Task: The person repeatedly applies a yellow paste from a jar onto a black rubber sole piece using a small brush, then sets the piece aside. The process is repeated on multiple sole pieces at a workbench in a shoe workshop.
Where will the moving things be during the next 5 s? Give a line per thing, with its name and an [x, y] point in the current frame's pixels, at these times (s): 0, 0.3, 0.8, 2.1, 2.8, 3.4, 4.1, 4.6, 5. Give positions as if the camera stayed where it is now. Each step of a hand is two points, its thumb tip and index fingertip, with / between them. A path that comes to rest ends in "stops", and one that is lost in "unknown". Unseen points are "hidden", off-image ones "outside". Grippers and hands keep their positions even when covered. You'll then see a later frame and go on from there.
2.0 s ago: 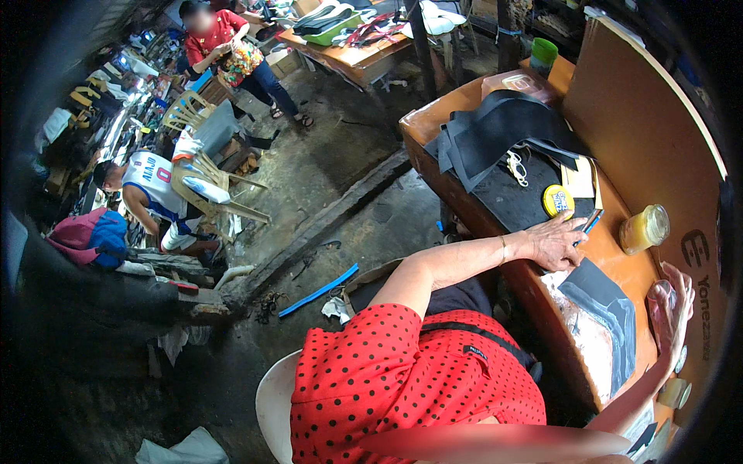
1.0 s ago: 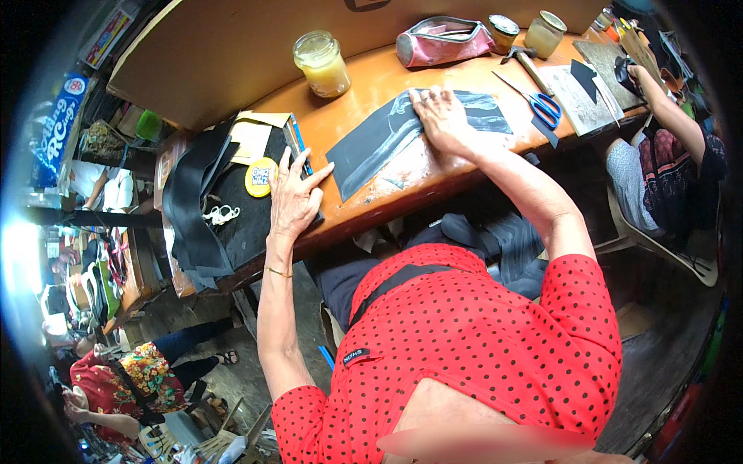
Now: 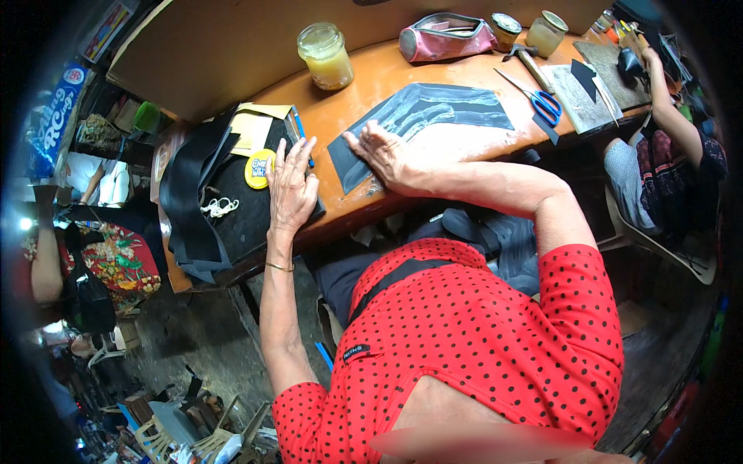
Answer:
left hand: [308, 176]/[313, 142] [304, 177]/[304, 137] [301, 179]/[305, 141] [308, 181]/[327, 160] [309, 180]/[326, 160] [308, 179]/[319, 152] [312, 179]/[324, 153] [326, 177]/[330, 159] [318, 181]/[330, 159]
right hand: [373, 157]/[345, 136] [355, 135]/[333, 138] [323, 70]/[312, 38] [468, 122]/[459, 96] [413, 134]/[383, 111] [352, 99]/[339, 80] [319, 49]/[298, 7] [402, 130]/[372, 121] [397, 151]/[375, 126]

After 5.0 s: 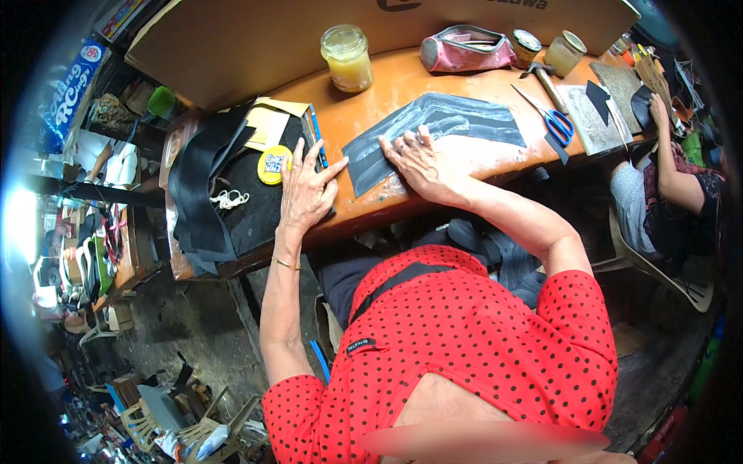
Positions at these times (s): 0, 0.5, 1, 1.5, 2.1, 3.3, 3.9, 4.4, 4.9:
black V-shaped rubber piece coated with paste: [427, 113] [427, 113] [427, 113] [427, 113] [431, 120] [608, 70] [544, 70] [449, 85] [469, 132]
black V-shaped rubber piece: hidden hidden hidden hidden [197, 168] [198, 175] [265, 118] [443, 133] [500, 131]
left hand: [330, 181]/[343, 161] [322, 175]/[330, 146] [316, 175]/[323, 143] [320, 174]/[327, 151] [198, 191]/[180, 201] [194, 207]/[193, 196] [247, 96]/[256, 64] [412, 145]/[415, 121] [399, 163]/[398, 130]
right hand: [410, 158]/[391, 132] [402, 157]/[373, 130] [388, 156]/[367, 138] [401, 162]/[371, 156] [508, 124]/[514, 86] [636, 73]/[645, 52] unknown

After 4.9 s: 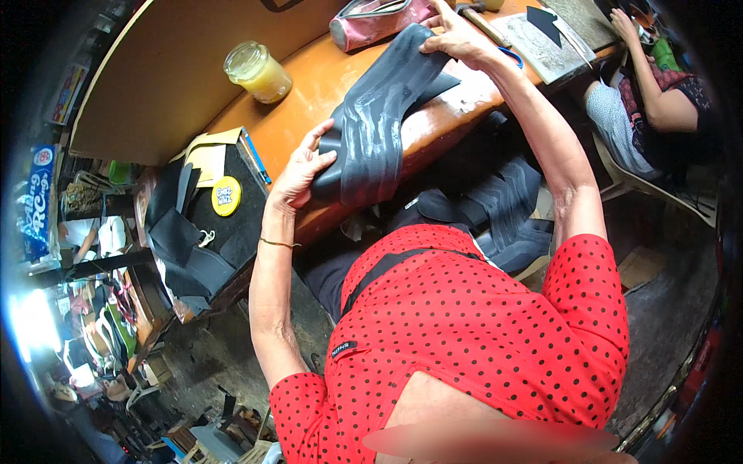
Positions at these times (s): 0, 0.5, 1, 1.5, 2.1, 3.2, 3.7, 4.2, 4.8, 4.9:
black V-shaped rubber piece coated with paste: [374, 107] [375, 32] [356, 39] [357, 123] hidden [552, 236] hidden hidden hidden hidden
black V-shaped rubber piece: [437, 87] [366, 113] [366, 113] hidden hidden hidden hidden hidden hidden hidden
black V-shaped rubber piece with traced outline: hidden hidden hidden hidden hidden hidden hidden [180, 227] [202, 197] [202, 192]
left hand: [338, 155]/[332, 122] [364, 154]/[360, 126] [367, 132]/[349, 95] [355, 181]/[301, 152] [299, 144]/[265, 121] [314, 148]/[282, 118] [321, 153]/[297, 127] [182, 230]/[167, 244] [231, 173]/[218, 175] [243, 183]/[226, 174]
right hand: [427, 48]/outside outside outside [428, 70]/[424, 48] unknown

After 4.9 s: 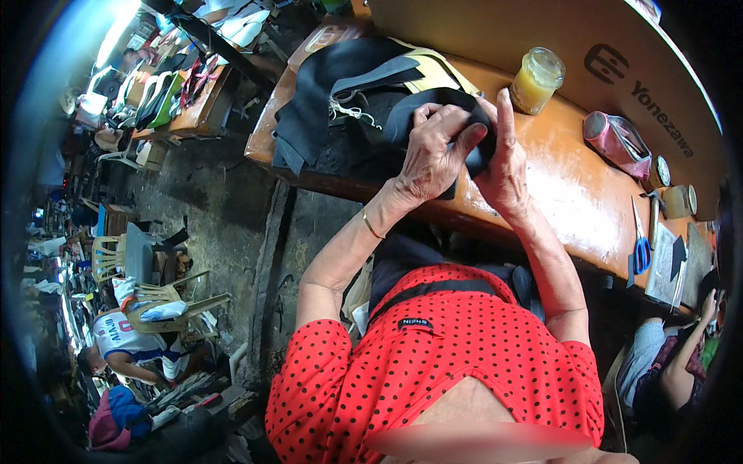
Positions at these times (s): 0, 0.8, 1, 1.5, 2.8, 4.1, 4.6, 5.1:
black V-shaped rubber piece with traced outline: [432, 100] [634, 166] [615, 174] [556, 175] stops
left hand: [489, 145]/[475, 119] [545, 217]/[563, 181] [546, 210]/[566, 181] [515, 174]/[520, 148] [385, 96]/[370, 72] [374, 92]/[363, 72] stops
right hand: [466, 148]/[499, 91] [659, 183]/[692, 160] [672, 197]/[684, 187] [616, 205]/[640, 212] [540, 99]/[547, 69] [590, 238]/[598, 222] [564, 226]/[572, 203] [573, 231]/[582, 201]

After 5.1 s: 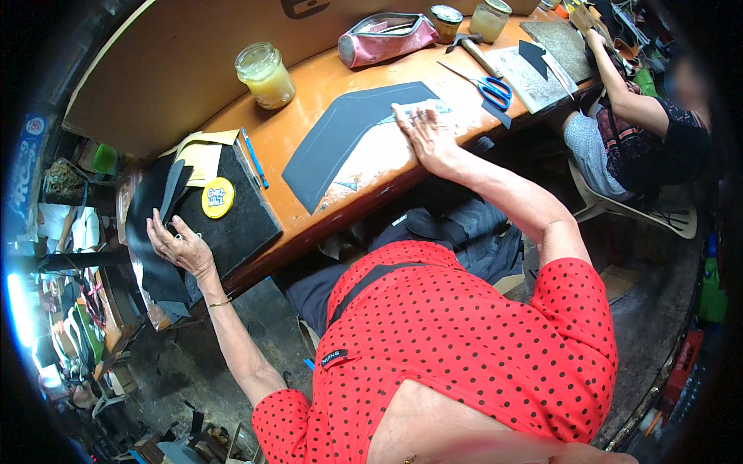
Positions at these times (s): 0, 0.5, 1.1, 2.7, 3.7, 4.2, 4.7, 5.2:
right hand: [417, 140]/[400, 112] [371, 157]/[346, 151] [275, 91]/[263, 64] [370, 168]/[331, 157] [315, 178]/[283, 185] [280, 99]/[282, 57] [315, 104]/[294, 88] [432, 109]/[411, 93]

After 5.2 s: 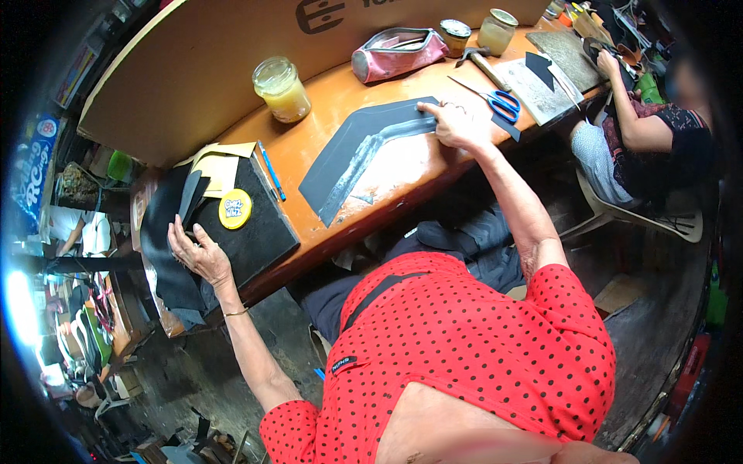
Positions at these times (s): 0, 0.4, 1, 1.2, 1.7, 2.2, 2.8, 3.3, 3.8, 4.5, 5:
left hand: [195, 224]/[177, 215] [196, 225]/[178, 216] [195, 225]/[178, 217] [194, 225]/[177, 217] [195, 226]/[177, 217] [198, 225]/[179, 216] [196, 226]/[176, 218] [198, 225]/[179, 215] [198, 225]/[179, 216] [253, 214]/[238, 198] [315, 180]/[306, 172]
right hand: [443, 123]/[423, 107] [439, 126]/[430, 108] [447, 118]/[435, 95] [425, 130]/[412, 108] [379, 130]/[360, 106] [323, 107]/[298, 89] [251, 74]/[253, 38] [380, 136]/[353, 131] [380, 125]/[354, 107] [427, 98]/[411, 61] [439, 95]/[437, 44]

